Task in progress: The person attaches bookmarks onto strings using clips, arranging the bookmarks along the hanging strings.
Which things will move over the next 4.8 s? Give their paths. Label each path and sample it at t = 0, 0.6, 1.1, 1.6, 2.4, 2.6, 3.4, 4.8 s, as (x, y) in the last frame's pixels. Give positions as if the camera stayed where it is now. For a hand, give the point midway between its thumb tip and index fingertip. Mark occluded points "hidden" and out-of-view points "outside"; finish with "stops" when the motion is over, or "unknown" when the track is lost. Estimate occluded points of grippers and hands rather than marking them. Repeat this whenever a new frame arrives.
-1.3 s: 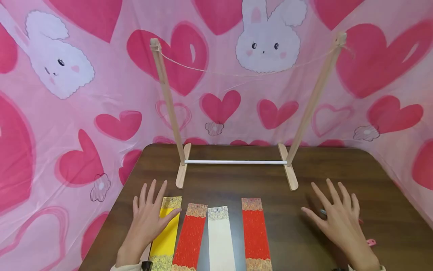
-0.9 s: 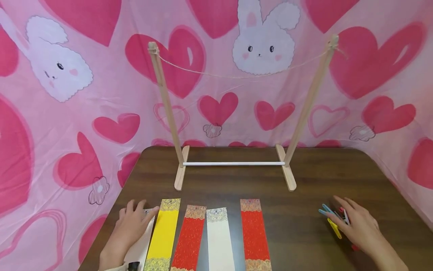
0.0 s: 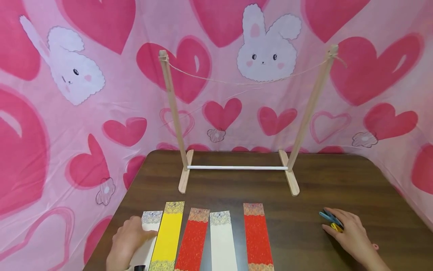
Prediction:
white bookmark with patterned ends: (147, 242) (143, 237) (140, 226) (147, 221) (148, 208) (151, 202) (156, 188) (160, 140)
blue clip: (329, 217) (329, 217) (333, 225) (329, 215) (331, 200) (328, 193) (291, 166) (256, 131)
left hand: (147, 234) (143, 218) (139, 206) (150, 202) (150, 192) (151, 189) (149, 175) (154, 123)
right hand: (326, 220) (327, 219) (325, 225) (327, 214) (325, 201) (323, 195) (292, 172) (254, 131)

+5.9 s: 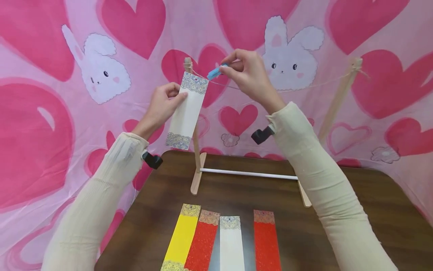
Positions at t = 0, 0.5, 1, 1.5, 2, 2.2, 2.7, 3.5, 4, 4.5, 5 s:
white bookmark with patterned ends: (187, 111) (191, 108) (190, 110) (188, 107) (189, 110) (189, 108) (194, 105) stops
blue clip: (216, 72) (206, 68) (206, 69) (204, 68) (203, 74) stops
left hand: (186, 92) (189, 88) (189, 89) (188, 85) (187, 92) (185, 95) (178, 100) (180, 125) (185, 147) (185, 169) (187, 189)
right hand: (221, 65) (210, 59) (209, 61) (208, 60) (210, 67) (218, 69) (233, 95) (267, 128) (287, 151) (309, 171) (325, 191)

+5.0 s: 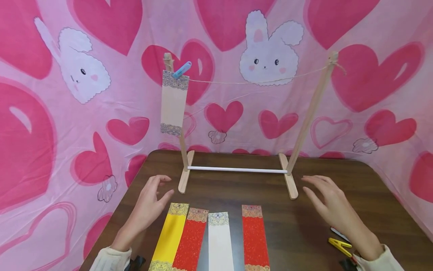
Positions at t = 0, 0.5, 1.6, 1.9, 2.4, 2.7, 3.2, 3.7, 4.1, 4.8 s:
yellow bookmark: (170, 238) (170, 238) (174, 233) (172, 228) (174, 215) (177, 215) (174, 213) (174, 213) (176, 210) (173, 193)
red clip: hidden hidden (337, 226) (339, 229) (341, 229) (339, 226) (337, 219) (338, 208) (345, 206) (342, 192)
left hand: (170, 188) (171, 209) (174, 214) (172, 208) (167, 197) (170, 196) (168, 194) (167, 194) (169, 190) (167, 174)
right hand: (305, 186) (321, 205) (324, 221) (328, 231) (336, 231) (341, 229) (340, 224) (342, 212) (346, 205) (349, 189)

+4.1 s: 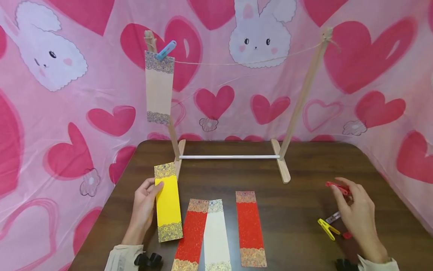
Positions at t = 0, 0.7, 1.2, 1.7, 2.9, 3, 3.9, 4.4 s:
yellow bookmark: (168, 202) (164, 185) (164, 173) (169, 160) (181, 120) (182, 118) (175, 111) (176, 112)
red clip: (337, 188) (335, 174) (325, 165) (303, 148) (240, 81) (234, 75) (193, 63) (192, 72)
left hand: (160, 183) (157, 166) (159, 153) (166, 141) (179, 99) (179, 98) (176, 93) (176, 93)
right hand: (338, 186) (342, 171) (327, 166) (309, 153) (245, 82) (238, 74) (193, 53) (190, 64)

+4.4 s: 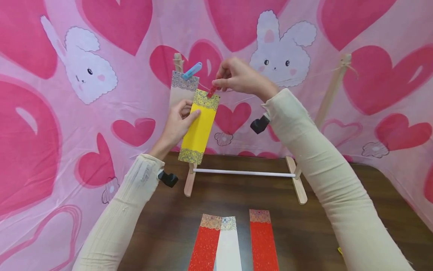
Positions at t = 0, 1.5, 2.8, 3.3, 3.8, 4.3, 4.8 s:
yellow bookmark: (199, 126) (215, 124) stops
red bookmark with gold ends: (206, 245) (206, 245) (206, 245) (206, 245) (206, 245) (214, 243) (214, 239)
left hand: (198, 108) (193, 140) (194, 185) (198, 200) (208, 224) (223, 237) (211, 221)
right hand: (213, 82) (254, 114) (313, 185) (332, 205) (343, 231) (340, 250) (344, 237)

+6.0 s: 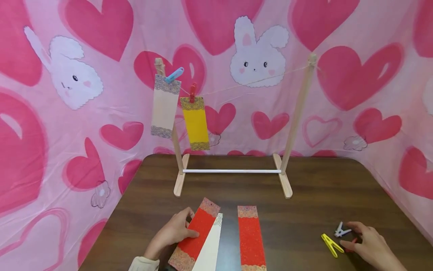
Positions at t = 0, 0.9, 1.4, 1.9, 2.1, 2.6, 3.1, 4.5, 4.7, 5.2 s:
red bookmark with gold ends: (196, 234) (204, 227) (203, 226) (202, 225) (200, 222) (199, 221) (201, 219) (205, 176) (206, 170) (213, 153)
gray clip: (342, 230) (335, 223) (330, 223) (327, 225) (323, 223) (313, 203) (306, 194) (294, 170) (290, 164) (284, 147)
pink clip: (352, 244) (344, 231) (339, 236) stops
left hand: (196, 231) (202, 224) (201, 222) (199, 221) (198, 219) (198, 217) (199, 215) (201, 175) (203, 170) (209, 152)
right hand: (346, 236) (350, 223) (342, 226) (327, 217) (322, 215) (312, 197) (306, 188) (294, 170) (288, 164) (280, 151)

